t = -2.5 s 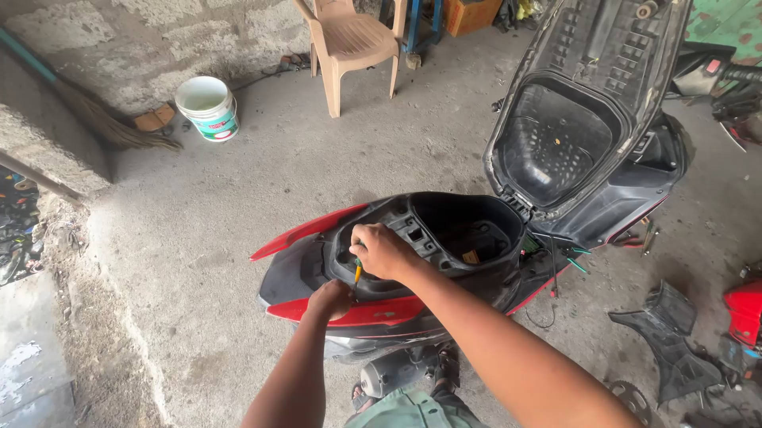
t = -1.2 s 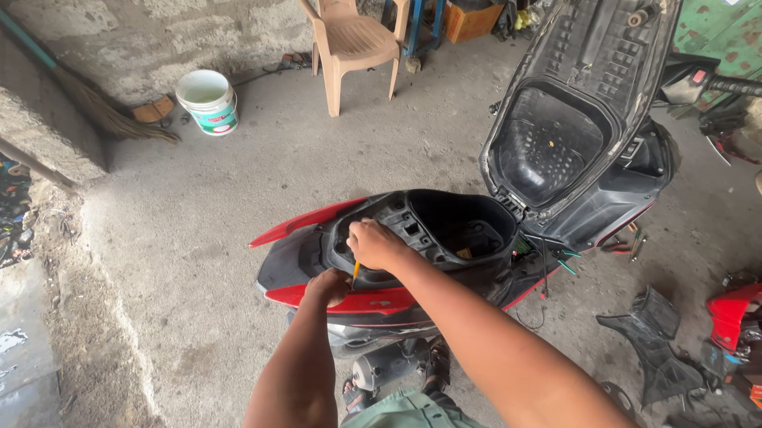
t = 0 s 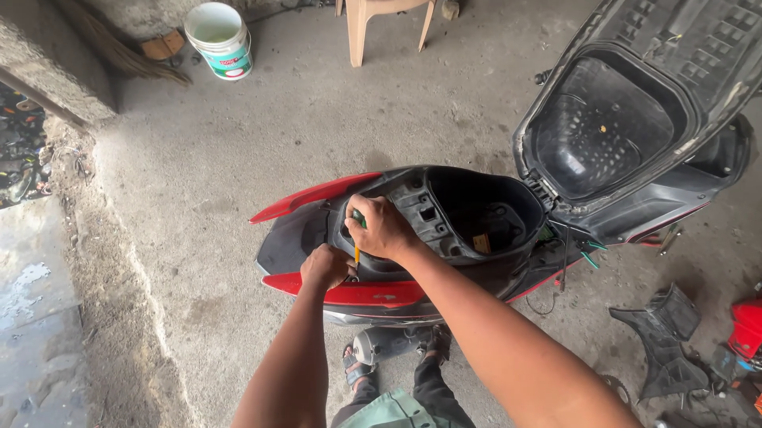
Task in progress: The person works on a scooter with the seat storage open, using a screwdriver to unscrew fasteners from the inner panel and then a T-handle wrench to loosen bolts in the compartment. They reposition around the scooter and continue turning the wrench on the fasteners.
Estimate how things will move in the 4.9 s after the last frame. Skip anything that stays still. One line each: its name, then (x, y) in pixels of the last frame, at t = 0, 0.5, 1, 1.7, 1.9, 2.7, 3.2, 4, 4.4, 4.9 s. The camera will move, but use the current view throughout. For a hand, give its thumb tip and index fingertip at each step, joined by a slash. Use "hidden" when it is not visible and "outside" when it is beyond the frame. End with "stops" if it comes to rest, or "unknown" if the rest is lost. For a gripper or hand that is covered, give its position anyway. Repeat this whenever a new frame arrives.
green and yellow screwdriver: (357, 247) (356, 246) (355, 245) (355, 246) (356, 248) (355, 241) (355, 241) (347, 235) hidden hidden
left hand: (349, 271)/(355, 265) (349, 272)/(352, 265) (348, 272)/(352, 265) (349, 273)/(351, 266) (349, 275)/(353, 267) (354, 270)/(360, 274) (362, 264)/(360, 260) (356, 259)/(364, 254) (359, 258)/(362, 251) (354, 249)/(358, 248)
right hand: (349, 220)/(353, 216) (348, 218)/(353, 215) (346, 217)/(350, 215) (346, 217)/(351, 214) (346, 218)/(353, 216) (350, 210)/(365, 213) (360, 217)/(372, 227) (350, 217)/(362, 231) (346, 216)/(367, 225) (348, 213)/(367, 224)

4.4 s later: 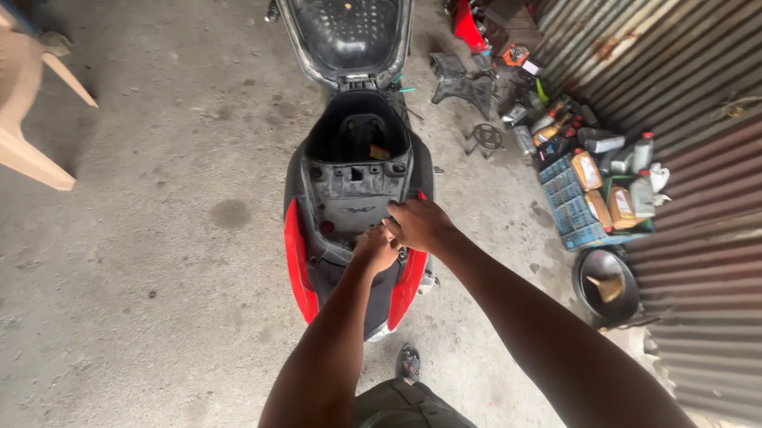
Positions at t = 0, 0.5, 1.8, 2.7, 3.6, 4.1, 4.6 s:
left hand: (401, 240)/(393, 236) (398, 238)/(393, 236) (399, 237)/(391, 237) (405, 234)/(399, 236) (406, 237)/(404, 237) (400, 238)/(399, 238) (388, 253)/(393, 242)
right hand: (385, 226)/(396, 213) (385, 222)/(396, 213) (387, 217)/(403, 217) (394, 211)/(419, 219) (392, 213)/(413, 222) (383, 226)/(397, 209) (388, 206)/(405, 212)

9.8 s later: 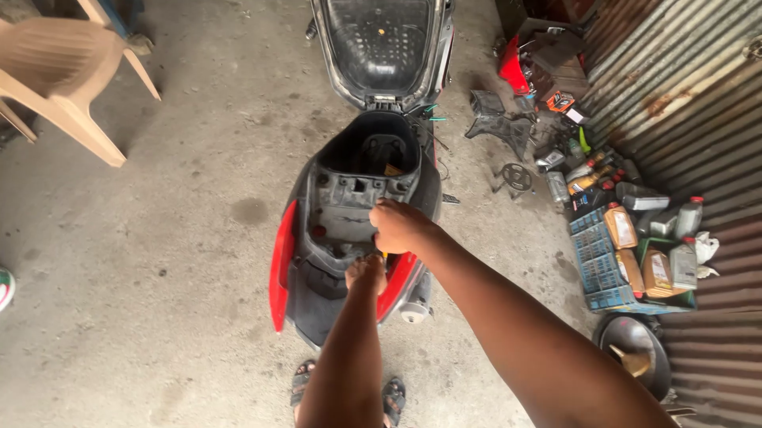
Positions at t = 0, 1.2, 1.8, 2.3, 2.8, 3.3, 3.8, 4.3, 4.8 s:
green and yellow screwdriver: (385, 253) hidden hidden (410, 215) (394, 181) (393, 140) (386, 157) (375, 195) (387, 194)
small metal screw: hidden hidden hidden hidden (345, 219) (354, 171) hidden hidden hidden
left hand: (378, 278)/(379, 266) (376, 274)/(376, 262) (379, 266)/(376, 258) (373, 252)/(365, 255) (354, 217)/(352, 217) (355, 172)/(356, 167) (306, 209)/(308, 212) (337, 274)/(329, 265) (340, 271)/(330, 263)
right hand: (381, 236)/(373, 222) (397, 240)/(392, 236) (398, 241)/(394, 236) (417, 193)/(426, 179) (397, 166)/(407, 163) (396, 137)/(405, 133) (398, 145)/(403, 148) (385, 181)/(392, 182) (395, 183)/(404, 179)

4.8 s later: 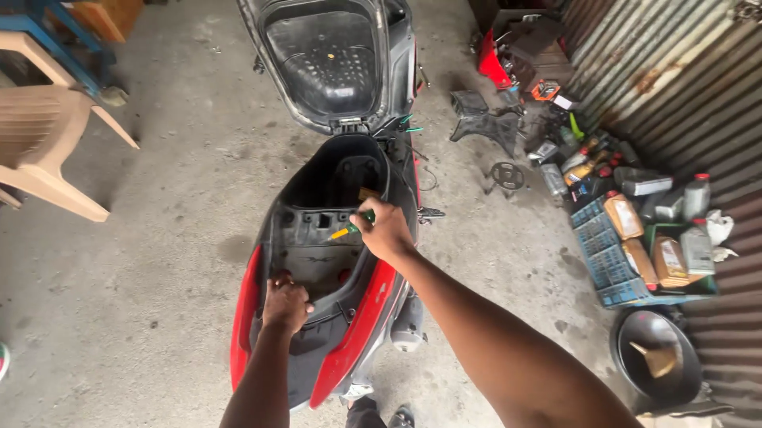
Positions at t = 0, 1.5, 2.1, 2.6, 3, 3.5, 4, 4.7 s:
green and yellow screwdriver: (345, 231) (332, 239) (340, 232) (349, 238) (369, 210) (410, 217) (468, 248) (556, 147)
gray plastic inner cover panel: (316, 271) (315, 281) (307, 279) (306, 297) (318, 255) (362, 233) (418, 207) (532, 130)
left hand: (315, 309)/(305, 302) (302, 297)/(282, 314) (272, 272)/(257, 288) (271, 312)/(259, 305) (283, 290)/(269, 277) (315, 225)/(313, 227) (400, 196)/(390, 200) (545, 108)/(520, 102)
right hand: (352, 219)/(363, 213) (338, 226)/(348, 222) (344, 217)/(355, 209) (367, 178)/(381, 172) (357, 214)/(378, 212) (395, 231)/(405, 234) (459, 215)/(453, 213) (571, 113)/(563, 122)

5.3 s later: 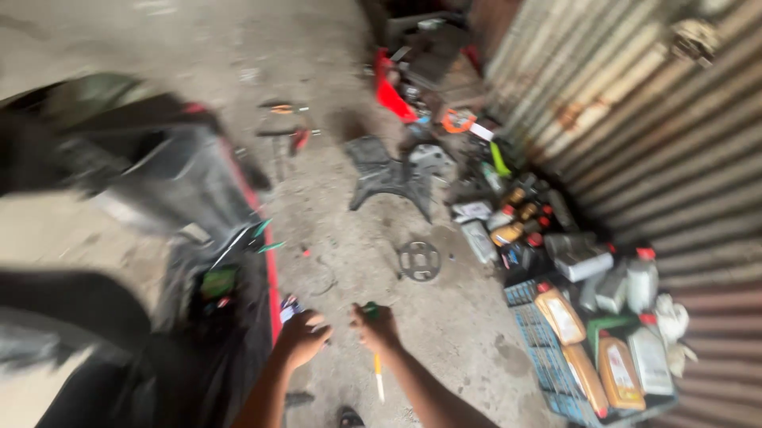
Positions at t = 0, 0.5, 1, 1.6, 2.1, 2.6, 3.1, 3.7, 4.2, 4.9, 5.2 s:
green and yellow screwdriver: (376, 354) outside outside outside outside (217, 401) (241, 353) (274, 324) (276, 323) hidden hidden
metal T-handle wrench: (262, 285) (262, 285) (262, 285) (262, 285) (262, 285) (262, 285) (262, 285) (262, 285) (272, 264) (264, 339) outside
left hand: (329, 327)/(321, 315) outside outside outside outside outside outside (280, 344)/(283, 347) (290, 339)/(290, 343) (178, 334)/(232, 334) outside
right hand: (354, 305)/(354, 316) outside outside outside outside (238, 408)/(258, 402) (283, 380)/(278, 374) (299, 347)/(308, 337) (299, 294)/(309, 283) (326, 343)/(329, 334) (233, 359)/(225, 356)

